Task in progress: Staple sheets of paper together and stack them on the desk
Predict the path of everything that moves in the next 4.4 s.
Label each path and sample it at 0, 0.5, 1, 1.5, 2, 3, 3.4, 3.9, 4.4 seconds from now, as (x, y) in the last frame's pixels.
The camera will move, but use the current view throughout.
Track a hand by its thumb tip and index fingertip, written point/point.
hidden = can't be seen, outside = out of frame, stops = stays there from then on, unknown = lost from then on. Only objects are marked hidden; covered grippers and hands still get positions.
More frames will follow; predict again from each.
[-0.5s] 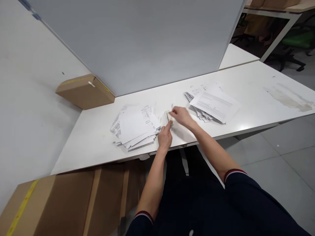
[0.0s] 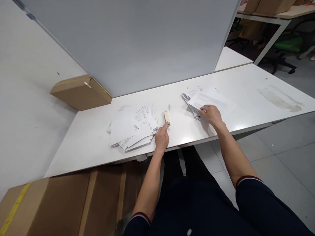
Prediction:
white printed paper sheets: (209, 103) (196, 100) (175, 128) (169, 130) (182, 132) (174, 125) (173, 122) (174, 132) (189, 136)
left hand: (165, 130)/(168, 122) (166, 129)/(165, 121) (161, 129)/(163, 127) (154, 131)/(155, 135) (163, 132)/(164, 139) (161, 130)/(162, 130) (158, 131)/(152, 126) (169, 135)/(168, 133) (165, 131)/(163, 128)
right hand: (200, 110)/(199, 112) (205, 107)/(204, 110) (188, 130)/(194, 133) (234, 115)/(232, 116) (195, 123)/(196, 126) (185, 122)/(184, 118) (190, 118)/(188, 119) (192, 125)/(187, 128) (197, 131)/(201, 135)

